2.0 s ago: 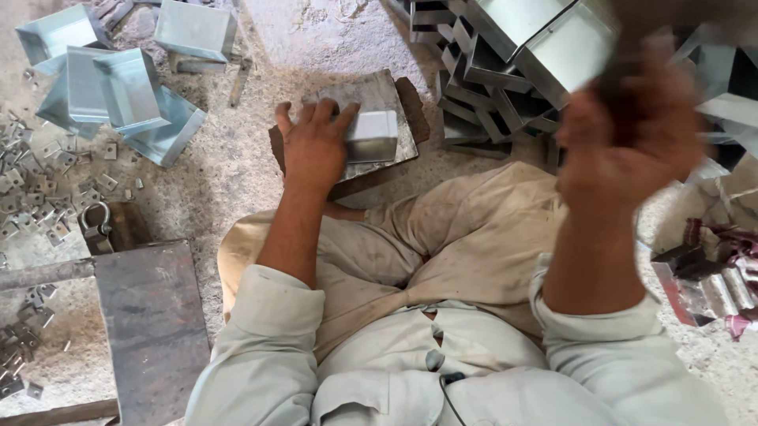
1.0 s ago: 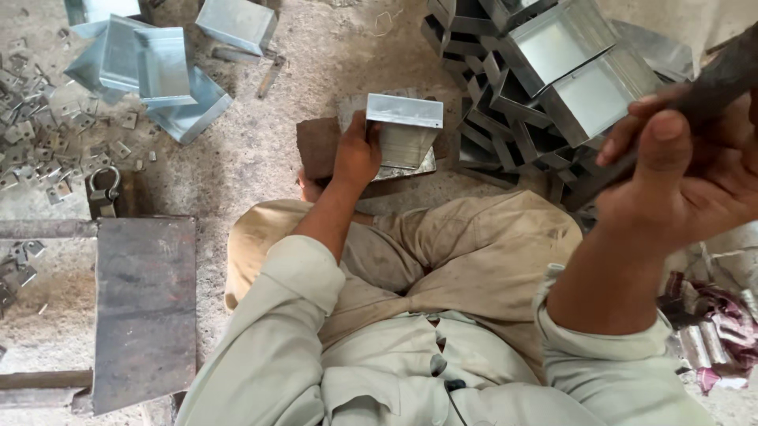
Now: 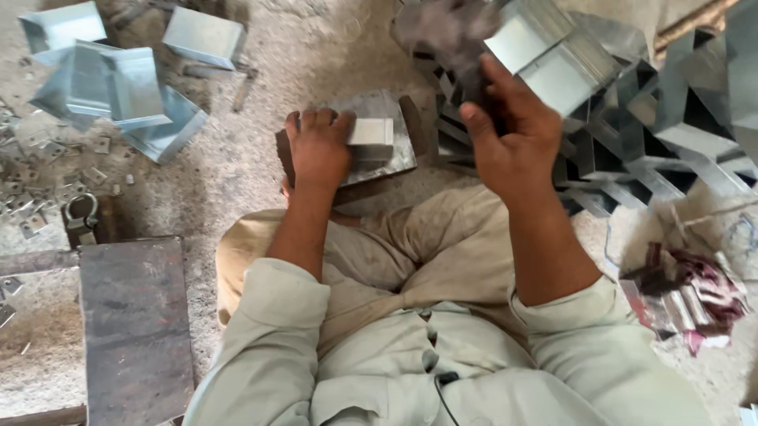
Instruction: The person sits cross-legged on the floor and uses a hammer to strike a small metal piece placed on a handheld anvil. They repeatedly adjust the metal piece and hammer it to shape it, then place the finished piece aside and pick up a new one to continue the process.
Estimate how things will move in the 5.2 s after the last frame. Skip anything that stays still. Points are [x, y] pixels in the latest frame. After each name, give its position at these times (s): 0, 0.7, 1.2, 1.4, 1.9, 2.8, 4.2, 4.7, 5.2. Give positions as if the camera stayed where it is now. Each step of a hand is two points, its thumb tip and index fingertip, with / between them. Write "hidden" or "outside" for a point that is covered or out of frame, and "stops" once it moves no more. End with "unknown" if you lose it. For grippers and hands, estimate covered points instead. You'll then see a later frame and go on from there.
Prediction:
hammer: [468, 65] [433, 165] [447, 151] [471, 123] [416, 154] [445, 137] [439, 150] [425, 147] [407, 163]
shallow sheet-metal box: [353, 140] [358, 163] [362, 140] [365, 134] [360, 146] [366, 115] [375, 117] stops
left hand: [338, 138]/[348, 122] [362, 152]/[347, 129] [374, 180]/[342, 104] [374, 174]/[340, 105] [369, 177]/[346, 109] [390, 160]/[331, 90] [397, 162]/[341, 95] stops
right hand: [462, 114]/[483, 74] [439, 184]/[446, 161] [446, 174]/[455, 148] [466, 156]/[482, 122] [419, 170]/[419, 142] [475, 162]/[475, 136] [433, 170]/[444, 138] [428, 173]/[434, 145] [415, 181]/[416, 148]

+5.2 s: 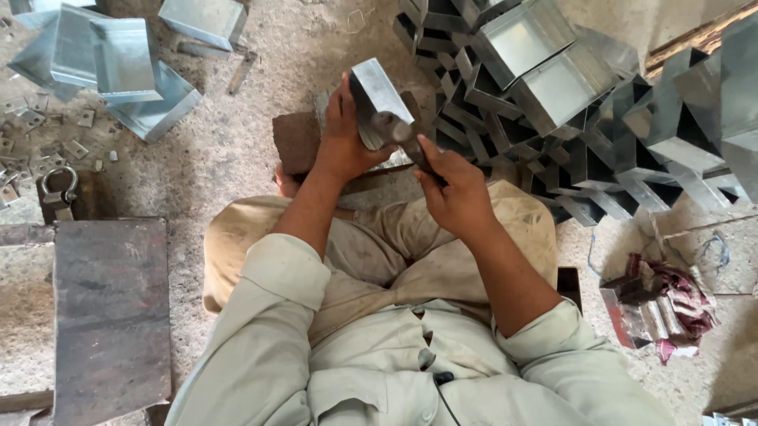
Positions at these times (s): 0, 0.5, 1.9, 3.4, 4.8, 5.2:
hammer: [415, 150] [454, 143] [419, 173] [424, 215] [444, 114] [417, 123]
shallow sheet-metal box: [379, 103] [374, 100] [208, 61] [181, 167] stops
shallow sheet-metal box: [564, 88] [564, 88] [564, 88] [430, 143] [327, 125] [331, 126]
left hand: [396, 149]/[344, 73] [388, 147]/[335, 70] [252, 102]/[258, 69] [355, 132]/[365, 147] [324, 120]/[334, 113] [329, 116]/[338, 112]
right hand: [421, 170]/[426, 136] [444, 167]/[458, 135] [410, 190]/[415, 156] [438, 199]/[435, 192] [432, 141]/[447, 105] [416, 150]/[424, 114]

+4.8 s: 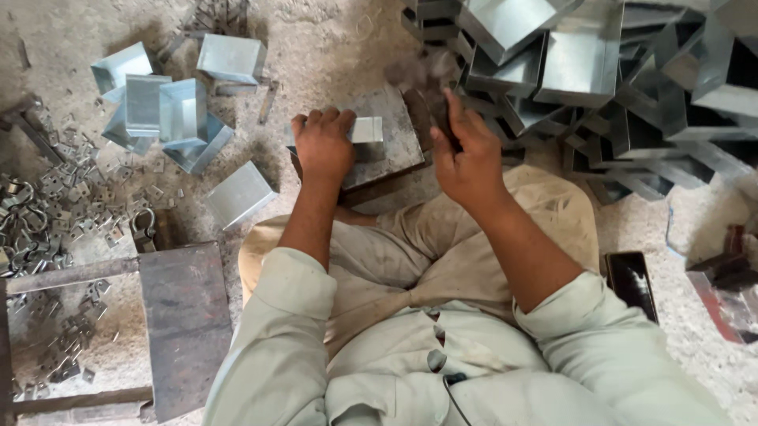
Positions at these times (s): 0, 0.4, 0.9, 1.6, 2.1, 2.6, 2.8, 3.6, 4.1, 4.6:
hammer: [438, 106] [419, 119] [428, 143] [448, 148] [475, 101] [416, 107] [456, 87] [444, 111] [416, 129] [407, 129]
shallow sheet-metal box: [341, 136] [345, 136] [355, 150] [359, 140] [359, 130] [360, 131] [364, 123] [359, 100] stops
left hand: [341, 131]/[350, 123] [344, 127]/[353, 121] [352, 131]/[339, 115] [376, 177]/[350, 107] [379, 167]/[345, 102] [379, 165]/[349, 100] [385, 161]/[341, 93] [394, 143]/[325, 81] stops
right hand: [433, 135]/[439, 97] [423, 146]/[425, 110] [432, 161]/[432, 144] [440, 157]/[437, 149] [470, 132]/[490, 85] [428, 137]/[425, 93] [457, 124]/[466, 73] [444, 141]/[445, 99] [431, 151]/[427, 114] [425, 152]/[418, 116]

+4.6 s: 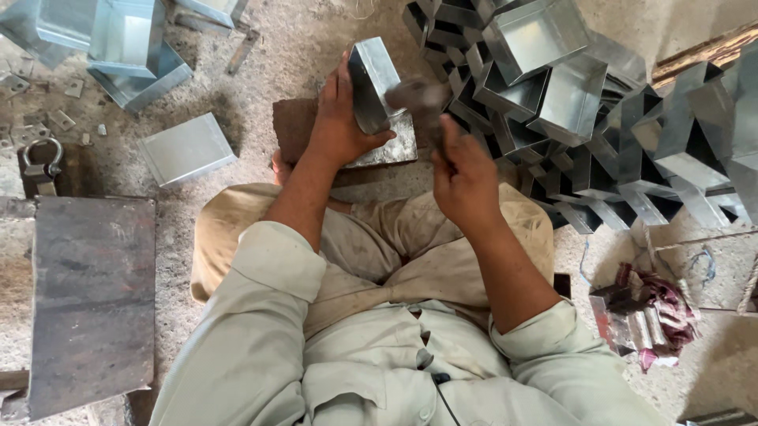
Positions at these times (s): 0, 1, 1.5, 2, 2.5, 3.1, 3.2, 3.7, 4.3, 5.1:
hammer: [431, 124] [455, 137] [447, 162] [452, 164] [686, 137] [577, 104] [475, 115] [436, 142] [435, 152] [653, 154]
shallow sheet-metal box: [374, 85] [346, 146] [343, 125] [333, 138] [331, 125] [338, 123] [338, 124] [339, 128] [354, 129] [341, 144]
left hand: [391, 138]/[343, 54] [361, 162]/[332, 93] [370, 140]/[332, 89] [314, 116]/[308, 98] [344, 125]/[353, 112] [351, 129]/[359, 112] [351, 127]/[359, 113] [350, 131]/[361, 109] [371, 146]/[338, 86] [355, 138]/[314, 99]
right hand: [439, 151]/[447, 114] [443, 159]/[456, 126] [436, 171]/[440, 148] [439, 173]/[442, 150] [606, 150]/[634, 124] [515, 125]/[551, 94] [459, 136]/[476, 108] [430, 165]/[439, 134] [431, 172]/[439, 149] [584, 167]/[638, 144]

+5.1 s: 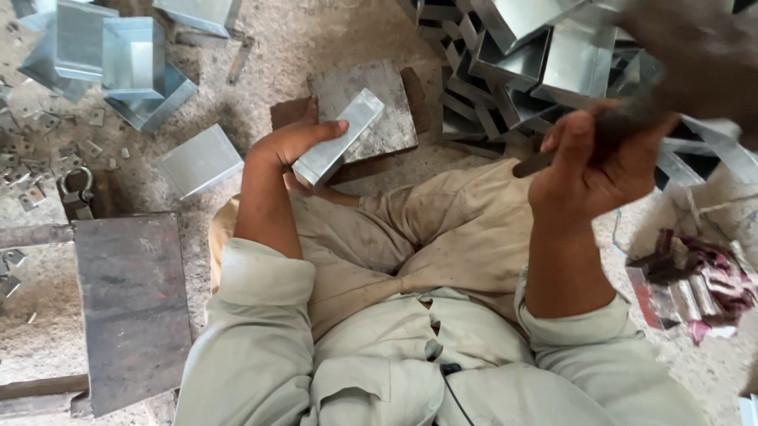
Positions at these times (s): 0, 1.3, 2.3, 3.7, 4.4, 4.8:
hammer: [634, 109] [419, 154] [418, 155] [456, 83] [434, 115] [442, 126]
shallow sheet-metal box: [336, 138] hidden hidden outside stops
shallow sheet-metal box: [523, 14] [523, 14] [487, 23] [340, 109] [337, 114] [340, 120]
left hand: [349, 130]/[310, 97] [234, 87]/[205, 45] [323, 95]/[325, 95] [334, 112]/[345, 90] [332, 115]/[345, 90] [357, 122]/[327, 82]
right hand: [572, 132]/[628, 99] [415, 169]/[420, 137] [484, 71]/[472, 52] [458, 117]/[470, 77] [436, 142]/[439, 109] [443, 146]/[452, 120]

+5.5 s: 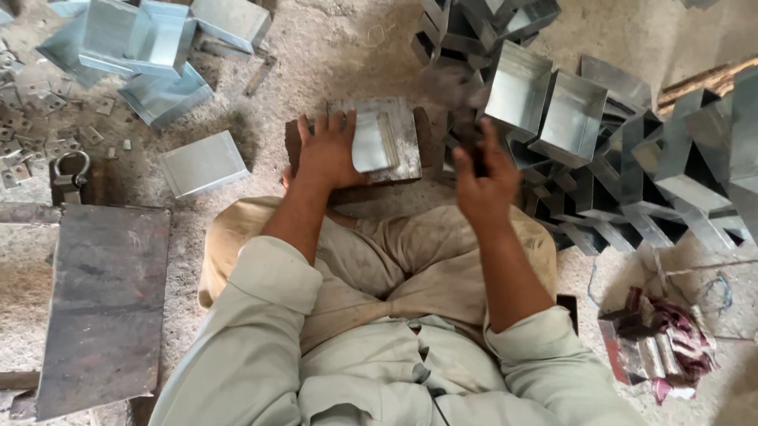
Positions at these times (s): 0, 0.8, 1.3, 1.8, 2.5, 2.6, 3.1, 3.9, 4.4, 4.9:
hammer: [468, 128] [567, 137] [435, 155] [439, 177] [441, 183] [442, 181] [492, 152] [445, 166] [448, 171] [454, 152]
shallow sheet-metal box: [359, 142] [349, 164] [336, 169] [353, 148] [361, 167] [360, 174] [354, 159] [357, 162] [357, 146] [361, 153]
left hand: [367, 181]/[350, 109] [359, 182]/[327, 120] [350, 155]/[321, 131] [364, 188]/[341, 117] [350, 193]/[369, 134] [340, 178]/[322, 111] [352, 143]/[365, 131] [359, 151]/[369, 140] [375, 165]/[348, 112] [361, 193]/[355, 121]
right hand: [457, 153]/[481, 123] [539, 166]/[567, 140] [436, 183]/[448, 152] [432, 191]/[430, 187] [430, 190]/[432, 190] [432, 190]/[431, 188] [481, 178]/[506, 147] [449, 193]/[455, 161] [446, 194]/[451, 170] [447, 177]/[460, 148]

